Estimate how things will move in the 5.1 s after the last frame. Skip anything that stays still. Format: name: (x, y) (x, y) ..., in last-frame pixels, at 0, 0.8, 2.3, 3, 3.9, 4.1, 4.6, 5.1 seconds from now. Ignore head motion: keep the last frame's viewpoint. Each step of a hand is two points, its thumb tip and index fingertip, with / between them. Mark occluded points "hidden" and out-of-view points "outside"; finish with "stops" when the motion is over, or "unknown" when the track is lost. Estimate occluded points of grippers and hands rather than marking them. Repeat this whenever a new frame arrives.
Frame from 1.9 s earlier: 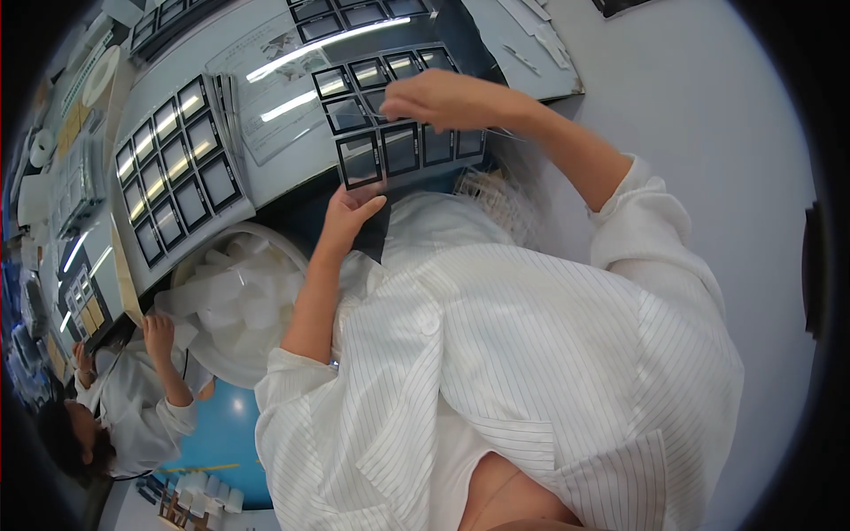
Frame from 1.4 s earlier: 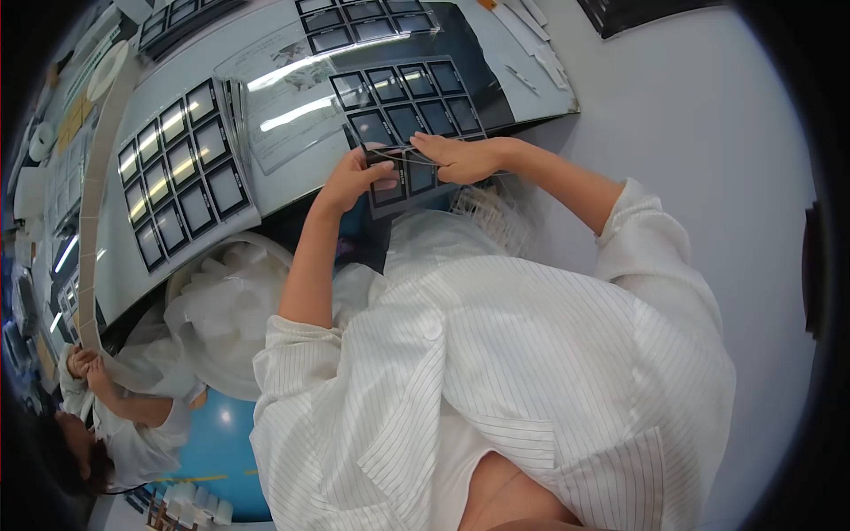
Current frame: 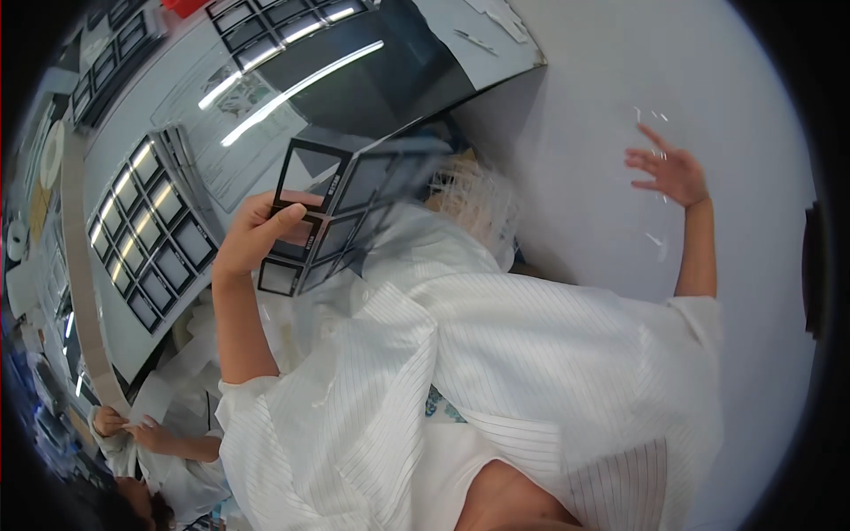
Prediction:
clear sheet of black-framed panels: (348, 212) (372, 94) (284, 12) stops
clear sheet of black-framed panels: (149, 232) (149, 232) (149, 232) (149, 232) (144, 241) (131, 239) (313, 116) (367, 87)
left hand: (304, 214)/(316, 208) (331, 74)/(342, 53) (243, 68)/(243, 85) (232, 117)/(222, 123) (186, 195)/(188, 205) (171, 223)/(162, 239) (339, 218)/(345, 215) (367, 124)/(369, 123)
right hand: (674, 148)/(637, 129) (474, 107)/(417, 128) outside (225, 74)/(214, 62) (165, 166)/(148, 125) (129, 148)/(133, 119) (372, 18)/(374, 10) (380, 153)/(336, 88)

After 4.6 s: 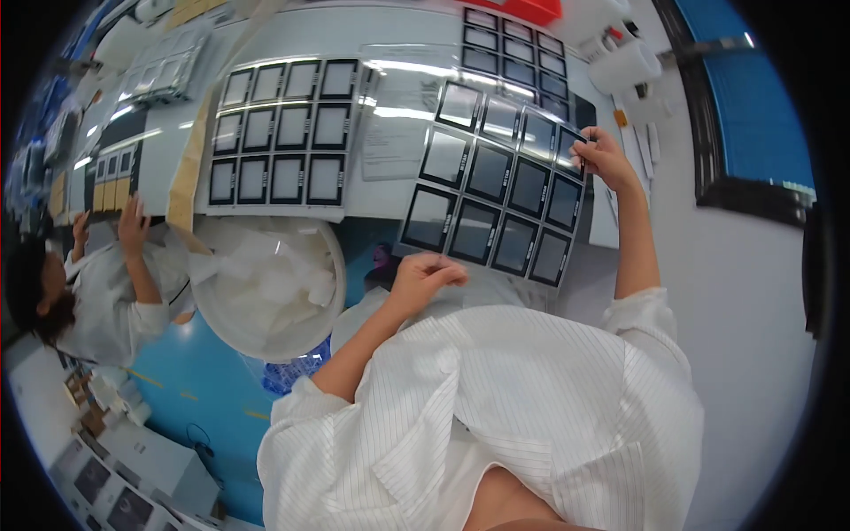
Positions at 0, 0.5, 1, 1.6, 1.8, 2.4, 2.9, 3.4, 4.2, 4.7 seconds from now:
clear sheet of black-framed panels: (497, 181) (562, 208) (526, 239) (510, 230) (510, 231) (513, 260) (478, 239) (606, 244) (542, 65) (522, 61)
clear plastic trim lattice: hidden hidden (525, 267) (509, 237) (521, 245) (563, 233) hidden hidden hidden hidden
left hand: (452, 264)/(457, 265) (532, 223)/(533, 224) (462, 277)/(479, 232) (454, 256)/(461, 245) (458, 240)/(466, 226) (440, 228)/(447, 227) (416, 201)/(428, 198) (574, 215)/(581, 203) (470, 86)/(465, 98) (460, 80)/(443, 89)
right hand: (574, 140)/(577, 133) (529, 253)/(528, 178) (535, 274)/(523, 258) (539, 273)/(516, 228) (546, 277)/(510, 234) (652, 266)/(616, 238) (593, 355)/(596, 342) (515, 301)/(488, 287) (580, 60)/(580, 59) (554, 54)/(557, 55)

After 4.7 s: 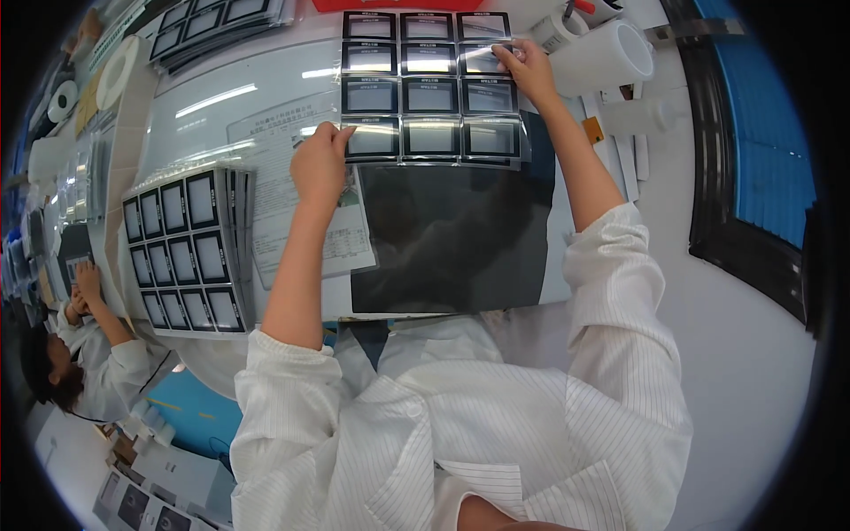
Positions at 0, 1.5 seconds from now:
clear sheet of black-framed panels: (429, 85) (400, 104)
left hand: (351, 130)/(334, 145) (222, 261)/(222, 266)
right hand: (492, 49)/(501, 46) (221, 206)/(225, 153)

